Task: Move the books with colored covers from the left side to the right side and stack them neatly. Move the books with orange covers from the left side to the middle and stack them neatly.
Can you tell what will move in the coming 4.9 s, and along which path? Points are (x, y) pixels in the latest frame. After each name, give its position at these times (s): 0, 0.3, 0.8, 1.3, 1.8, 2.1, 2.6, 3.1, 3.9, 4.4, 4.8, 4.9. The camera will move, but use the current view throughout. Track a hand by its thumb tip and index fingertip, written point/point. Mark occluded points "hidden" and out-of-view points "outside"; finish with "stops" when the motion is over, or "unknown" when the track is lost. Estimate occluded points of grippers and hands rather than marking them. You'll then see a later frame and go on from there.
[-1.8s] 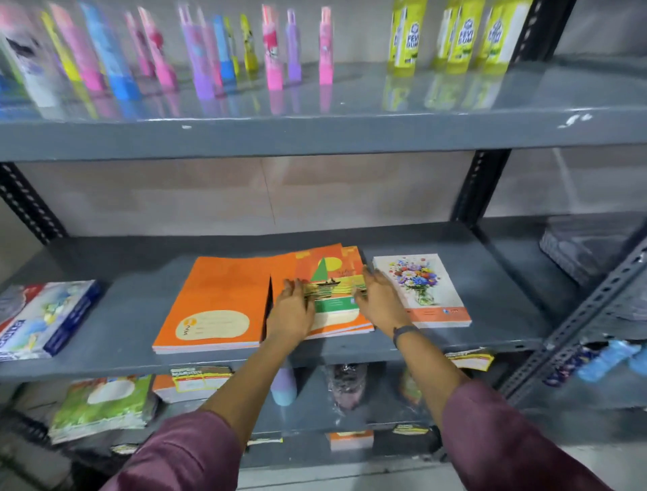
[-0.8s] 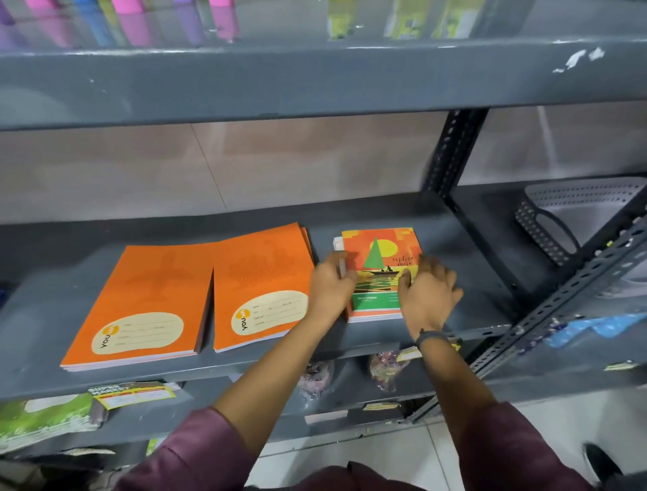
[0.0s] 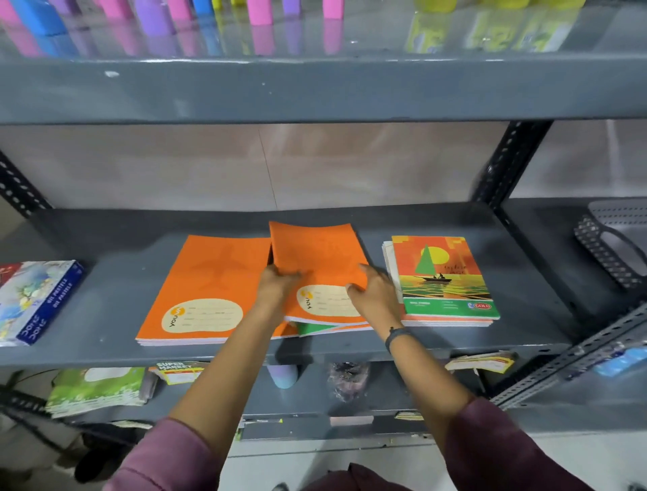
orange notebook: (321, 271) (283, 250) (214, 289) (210, 291) (210, 291) (210, 291) (210, 291) (210, 291) hidden hidden hidden hidden
sailboat cover notebook: (315, 328) (315, 328) (315, 328) (318, 284) (393, 260) (442, 276) stops
orange notebook: hidden (304, 266) (304, 266) (304, 266) (304, 266) (304, 266) (320, 276) (318, 275) (206, 287) stops
sailboat cover notebook: hidden hidden hidden hidden hidden hidden hidden (291, 307) (291, 307) (311, 285) (360, 256) (402, 252)
left hand: (304, 273)/(297, 264) (253, 255)/(246, 243) (164, 288)/(155, 279) (315, 278)/(305, 274) (361, 244)/(366, 253) (414, 250)/(413, 255) (308, 275)/(294, 275) (273, 264)/(283, 243) (220, 265)/(221, 244) (304, 271)/(302, 270) (333, 252)/(338, 252) (362, 244)/(365, 244)
right hand: (352, 281)/(362, 262) (313, 253)/(334, 237) (268, 280)/(280, 266) (345, 274)/(361, 269) (422, 243)/(441, 231) (464, 273)/(475, 271) (343, 287)/(356, 267) (343, 265)/(357, 257) (281, 260)/(297, 248) (329, 275)/(350, 267) (390, 233)/(398, 224) (425, 232)/(429, 226)

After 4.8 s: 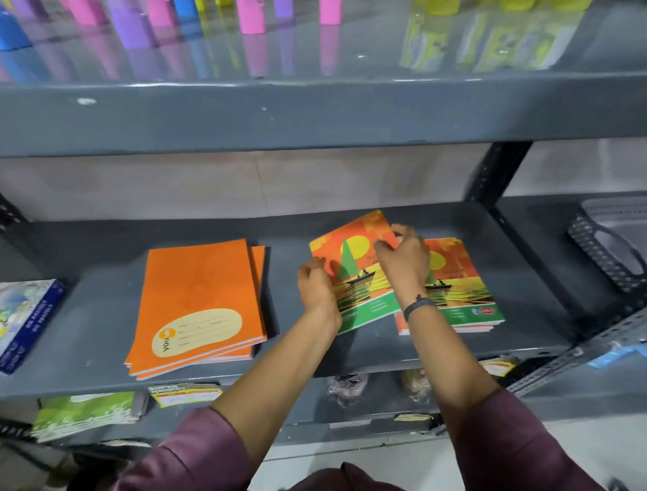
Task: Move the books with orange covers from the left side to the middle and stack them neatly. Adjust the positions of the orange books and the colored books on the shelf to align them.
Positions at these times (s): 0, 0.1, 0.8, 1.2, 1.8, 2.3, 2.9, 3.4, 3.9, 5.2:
orange notebook: (197, 303) (197, 303) (197, 303) (197, 303) (197, 303) (197, 303) (197, 303) (199, 302) (199, 300) (210, 298)
sailboat cover notebook: (359, 270) (402, 264) (446, 280) (445, 280) (437, 281) stops
stack of orange notebooks: (202, 334) (202, 334) (202, 334) (202, 334) (202, 334) (202, 334) (202, 334) (203, 325) (200, 318) (208, 315)
stack of notebooks with flower cover: (457, 329) (457, 329) (447, 329) (446, 329) (444, 329) stops
left hand: (328, 262)/(333, 262) (358, 253)/(362, 253) (394, 247)/(414, 265) (436, 346)/(414, 296) (419, 337)/(400, 296) (419, 337)/(399, 299) (289, 291)/(287, 277) (136, 297)/(153, 312) (159, 383)/(160, 317) (151, 276)/(168, 283)
right hand: (386, 240)/(394, 231) (422, 238)/(425, 232) (469, 233)/(460, 247) (467, 334)/(456, 299) (472, 338)/(484, 304) (472, 338)/(484, 304) (380, 296)/(393, 265) (244, 287)/(249, 293) (207, 375)/(241, 321) (218, 259)/(249, 262)

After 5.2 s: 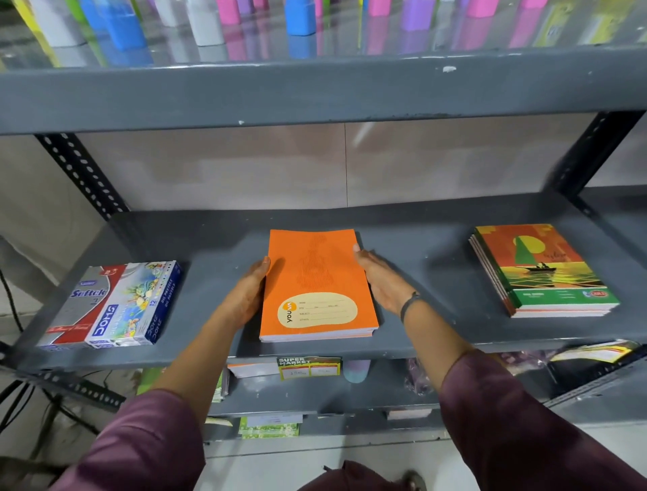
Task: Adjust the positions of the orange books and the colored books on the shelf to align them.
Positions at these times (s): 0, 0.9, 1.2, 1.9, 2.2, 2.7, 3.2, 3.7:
orange notebook: (316, 280) (316, 278) (317, 278) (358, 271) stops
sailboat cover notebook: (542, 264) (542, 264) (542, 264) (542, 264) (542, 264) (540, 265) (518, 263) (460, 262)
stack of orange notebooks: (317, 296) (316, 294) (317, 294) (359, 285) stops
stack of notebooks with flower cover: (556, 312) (556, 312) (556, 312) (556, 312) (556, 312) (564, 312) (543, 308) (480, 307)
left hand: (271, 257)/(276, 265) (286, 344)/(271, 306) (290, 343)/(275, 308) (346, 333)/(317, 297) (422, 289)/(402, 269) (541, 312)/(521, 291) (532, 307)/(508, 285) (467, 304)/(445, 283)
right hand: (346, 239)/(353, 247) (352, 342)/(364, 318) (355, 340)/(363, 315) (401, 332)/(398, 301) (479, 285)/(477, 281) (627, 277)/(598, 280) (594, 263)/(549, 276) (520, 269)/(497, 274)

